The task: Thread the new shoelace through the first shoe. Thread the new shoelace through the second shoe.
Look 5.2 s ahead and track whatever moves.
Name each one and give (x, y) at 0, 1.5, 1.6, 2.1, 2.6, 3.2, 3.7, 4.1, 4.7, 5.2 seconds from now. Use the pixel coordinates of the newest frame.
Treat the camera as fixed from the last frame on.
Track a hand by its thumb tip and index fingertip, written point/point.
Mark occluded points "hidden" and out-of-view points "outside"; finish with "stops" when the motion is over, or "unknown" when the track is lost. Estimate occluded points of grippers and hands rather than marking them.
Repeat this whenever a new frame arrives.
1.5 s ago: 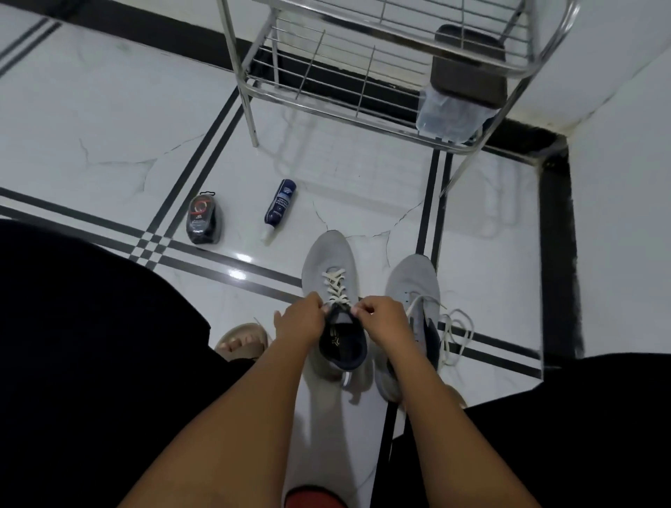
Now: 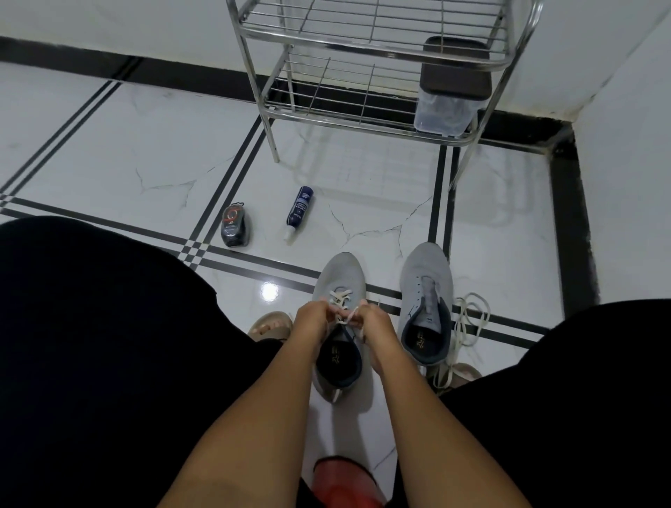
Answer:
white shoelace: (341, 306) (347, 309) (347, 309) (349, 312) (346, 319) (345, 315) (343, 315) (340, 308) stops
left hand: (326, 307)/(337, 309) (341, 303)/(348, 297) (343, 304)/(351, 296) (355, 306)/(352, 312) (347, 319)/(341, 311) (342, 315)/(353, 314) (310, 323)/(314, 320) (317, 304)/(307, 291) (420, 304)/(424, 306) (418, 315)/(421, 317)
right hand: (354, 315)/(347, 312) (351, 312)/(345, 295) (351, 313)/(347, 295) (351, 312)/(348, 306) (347, 320)/(348, 320) (357, 314)/(353, 314) (374, 321)/(375, 324) (374, 295)/(368, 308) (571, 172)/(563, 173) (448, 375)/(448, 371)

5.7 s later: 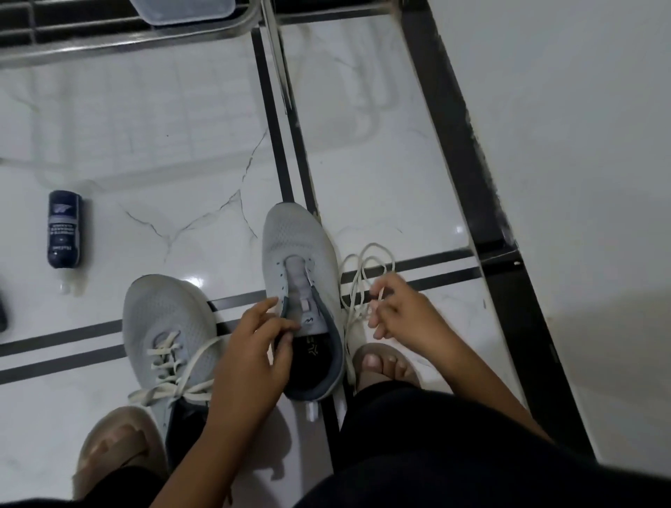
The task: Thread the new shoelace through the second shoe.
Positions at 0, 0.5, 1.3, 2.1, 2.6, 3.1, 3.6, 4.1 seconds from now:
gray sneaker: (303, 304) (303, 312) (307, 329) (313, 336) (306, 337) (312, 338) (310, 338) (302, 333)
white shoelace: (366, 283) (365, 270) (375, 268) (378, 272) (360, 275) (328, 279) stops
left hand: (289, 331)/(298, 326) (281, 318)/(276, 299) (283, 287)/(285, 293) (282, 286)/(287, 291) (117, 251)/(125, 261) (176, 260)/(173, 266) (277, 294)/(274, 290) (261, 287)/(258, 292)
right hand: (380, 307)/(370, 304) (362, 216)/(356, 222) (300, 287)/(301, 290) (312, 332)/(331, 327) (328, 321)/(342, 333) (338, 325)/(357, 336) (337, 292)/(331, 268) (381, 266)/(388, 266)

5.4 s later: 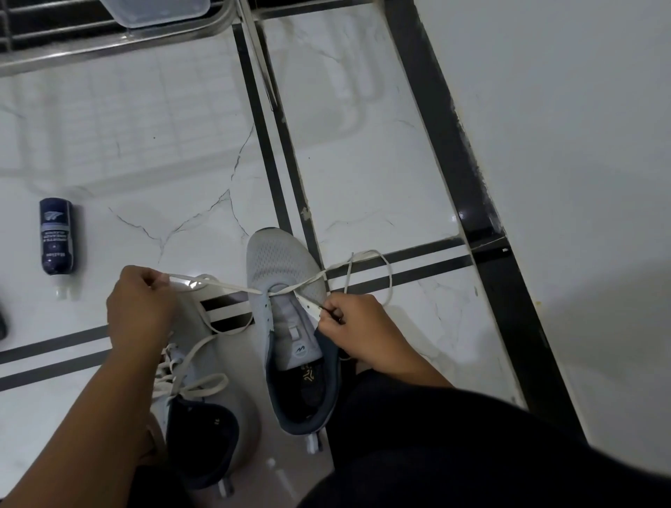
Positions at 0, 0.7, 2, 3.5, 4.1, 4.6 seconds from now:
gray sneaker: (294, 333) (296, 333) (301, 338) (270, 387) (270, 387) (279, 400)
white shoelace: (299, 285) (287, 290) (305, 279) (156, 314) (159, 372) (164, 311)
left hand: (158, 277)/(156, 275) (127, 289)/(124, 285) (255, 293)/(254, 293) (78, 357)/(80, 345) (200, 270)/(202, 281) (236, 342)/(237, 357)
right hand: (322, 314)/(325, 321) (318, 313)/(324, 319) (368, 248)/(367, 246) (362, 131)/(370, 148) (288, 249)/(296, 250) (302, 361)/(311, 346)

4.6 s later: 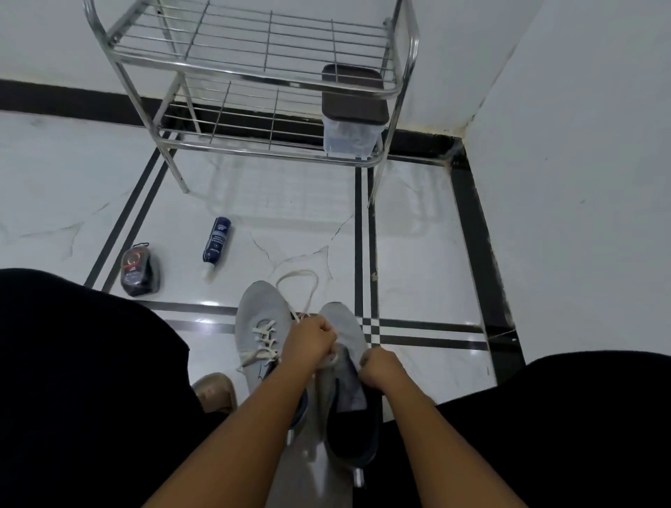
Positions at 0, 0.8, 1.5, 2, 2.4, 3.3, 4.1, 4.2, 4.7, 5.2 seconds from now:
gray sneaker: (347, 382) (338, 384) (337, 386) (334, 384) (336, 389) (336, 398) (337, 398) (337, 398) (347, 419) (347, 419)
white shoelace: (299, 299) (303, 306) (304, 306) (305, 306) (338, 350) (334, 362) (341, 363) (341, 361) (368, 347) (424, 327)
left hand: (330, 333)/(332, 341) (326, 350)/(330, 355) (327, 354)/(333, 359) (329, 351)/(332, 351) (328, 359)/(311, 351) (320, 379)/(311, 374) (319, 358)/(316, 353) (322, 354)/(315, 352) (359, 261)/(349, 279) (479, 27)/(444, 76)
right hand: (360, 368)/(364, 364) (356, 363)/(348, 363) (349, 362)/(345, 367) (345, 353)/(340, 352) (424, 309)/(423, 297) (364, 357)/(362, 347) (359, 362)/(363, 359) (356, 355)/(364, 350) (400, 219)/(395, 209) outside

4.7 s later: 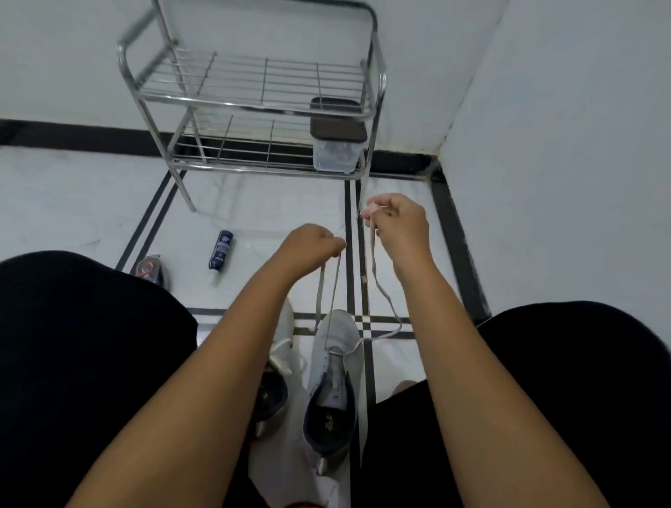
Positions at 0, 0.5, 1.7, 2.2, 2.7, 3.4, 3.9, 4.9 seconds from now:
white shoelace: (351, 314) (376, 259) (357, 337) (351, 325) (344, 316) (392, 246) (388, 240) (386, 235)
left hand: (341, 244)/(333, 259) (384, 63)/(370, 92) (317, 315)/(315, 316) (323, 312)/(320, 311) (329, 282)/(329, 280) (409, 99)/(379, 65) (453, 47)/outside (442, 42)/(411, 17)
right hand: (372, 208)/(366, 200) (427, 37)/(420, 28) (389, 342)/(389, 334) (369, 353)/(363, 354) (368, 289)/(363, 289) (435, 89)/(439, 80) (452, 52)/(451, 44) (442, 5)/(436, 13)

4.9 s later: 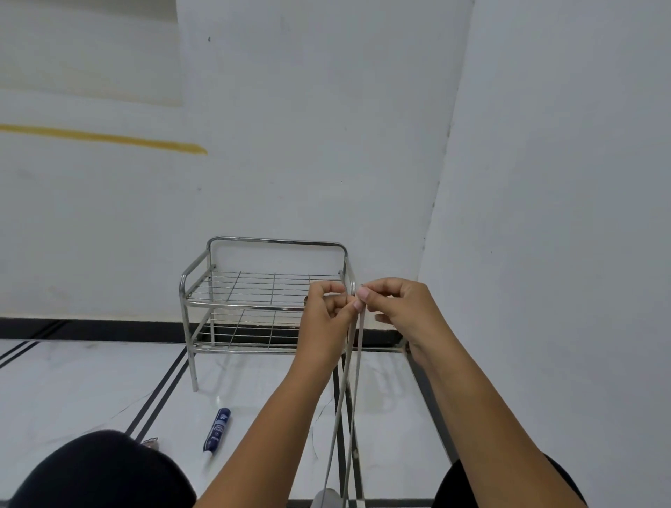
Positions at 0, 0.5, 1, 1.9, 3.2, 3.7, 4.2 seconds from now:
gray sneaker: (328, 501) (328, 501) (328, 501) outside outside outside outside
white shoelace: (348, 388) (344, 386) (339, 406) outside outside outside outside
left hand: (362, 298)/(348, 290) (357, 303)/(361, 305) (331, 314)/(332, 317) outside outside (192, 445)/(219, 447) (267, 502)/(272, 506)
right hand: (358, 289)/(356, 291) (358, 292)/(354, 293) (376, 297)/(375, 299) outside outside outside outside

